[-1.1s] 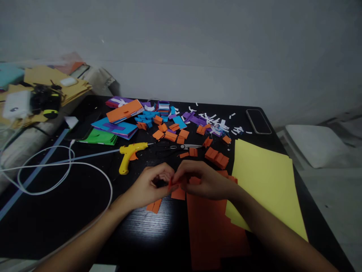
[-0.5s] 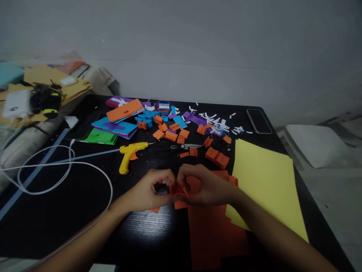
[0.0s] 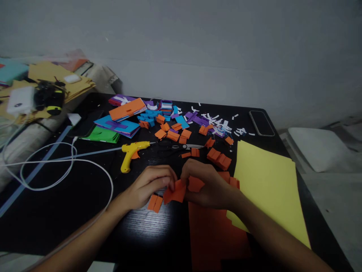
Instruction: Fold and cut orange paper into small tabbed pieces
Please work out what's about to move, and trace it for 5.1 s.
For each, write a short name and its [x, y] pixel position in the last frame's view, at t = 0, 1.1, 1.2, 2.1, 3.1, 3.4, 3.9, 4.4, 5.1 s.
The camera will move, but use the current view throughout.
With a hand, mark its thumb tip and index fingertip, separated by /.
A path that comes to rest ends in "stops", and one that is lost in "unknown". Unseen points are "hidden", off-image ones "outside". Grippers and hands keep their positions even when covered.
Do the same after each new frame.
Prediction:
left hand: [172, 182]/[172, 194] [172, 181]/[175, 182] [173, 181]/[175, 182] [175, 177]/[174, 176] [176, 187]/[173, 180] [174, 186]/[174, 182] [177, 190]/[175, 189] [176, 187]/[174, 191] [175, 190]/[173, 194]
right hand: [182, 192]/[186, 188] [178, 176]/[178, 176] [176, 176]/[178, 178] [180, 179]/[177, 176] [185, 189]/[178, 184] stops

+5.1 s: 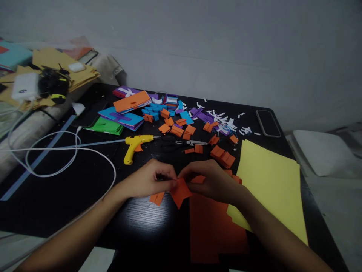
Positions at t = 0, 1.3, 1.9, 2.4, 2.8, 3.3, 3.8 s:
small creased orange paper piece: [180, 192] [179, 195] [180, 191] [180, 181] [181, 174] [179, 168] [179, 163]
left hand: [177, 185]/[175, 188] [177, 185]/[174, 189] [177, 182]/[175, 186] [169, 173]/[179, 170] [172, 176]/[172, 175] [178, 173]/[171, 174] [178, 166]/[169, 165]
right hand: [188, 185]/[178, 180] [186, 185]/[177, 182] [188, 183]/[179, 181] [184, 182]/[183, 175] [185, 176]/[184, 172] [180, 175]/[184, 167] [179, 170]/[188, 165]

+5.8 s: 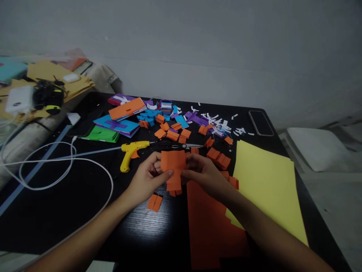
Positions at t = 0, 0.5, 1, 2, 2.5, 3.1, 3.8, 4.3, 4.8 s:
small creased orange paper piece: [174, 168] [174, 168] [175, 167] [177, 164] [176, 160] [172, 171] [171, 179] stops
left hand: [175, 170]/[171, 163] [174, 170]/[170, 163] [174, 168]/[171, 161] [173, 166]/[172, 153] [176, 169]/[172, 151] [162, 164]/[169, 161] [174, 171]/[173, 171] [169, 170]/[174, 173] [174, 173]/[175, 172]
right hand: [179, 174]/[182, 164] [181, 167]/[181, 161] [175, 175]/[178, 161] [178, 170]/[182, 159] [183, 161]/[186, 156] [183, 171]/[181, 169] [183, 172]/[179, 170] [178, 170]/[179, 167] [176, 174]/[177, 172]

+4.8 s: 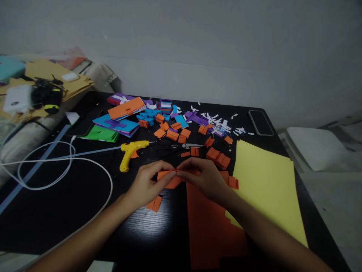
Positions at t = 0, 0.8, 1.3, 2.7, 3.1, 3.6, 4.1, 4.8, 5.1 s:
small creased orange paper piece: [170, 178] [171, 177] [171, 173] [172, 176] [173, 177] [177, 174] [176, 168] [177, 177] [176, 175]
left hand: [174, 173]/[174, 172] [169, 163]/[166, 168] [161, 156]/[168, 163] [170, 171]/[173, 174] [171, 172]/[174, 169] [171, 169]/[169, 175] [174, 168]/[170, 170] [171, 171]/[172, 172] [168, 169]/[171, 172]
right hand: [176, 174]/[177, 172] [179, 174]/[178, 172] [177, 175]/[176, 168] [177, 173]/[175, 171] [175, 174]/[175, 176] [185, 158]/[185, 163] [175, 173]/[179, 171] [179, 172]/[179, 170] [178, 168]/[177, 166]

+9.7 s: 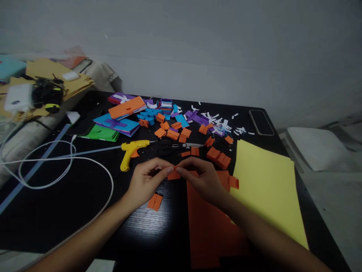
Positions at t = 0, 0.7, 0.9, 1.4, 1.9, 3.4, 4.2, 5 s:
small creased orange paper piece: [174, 174] [177, 171] [176, 172] [171, 167] [178, 167] [170, 165] [169, 162] [172, 165]
left hand: [173, 168]/[173, 169] [173, 169]/[174, 171] [171, 165]/[171, 167] [170, 158]/[171, 159] [174, 168]/[173, 157] [167, 158]/[167, 162] [166, 158]/[165, 164] [173, 165]/[168, 169]
right hand: [176, 169]/[176, 170] [179, 169]/[179, 172] [187, 163]/[182, 168] [178, 174]/[177, 157] [181, 169]/[180, 164] [176, 174]/[176, 170] [173, 180]/[174, 172] [173, 176]/[176, 162]

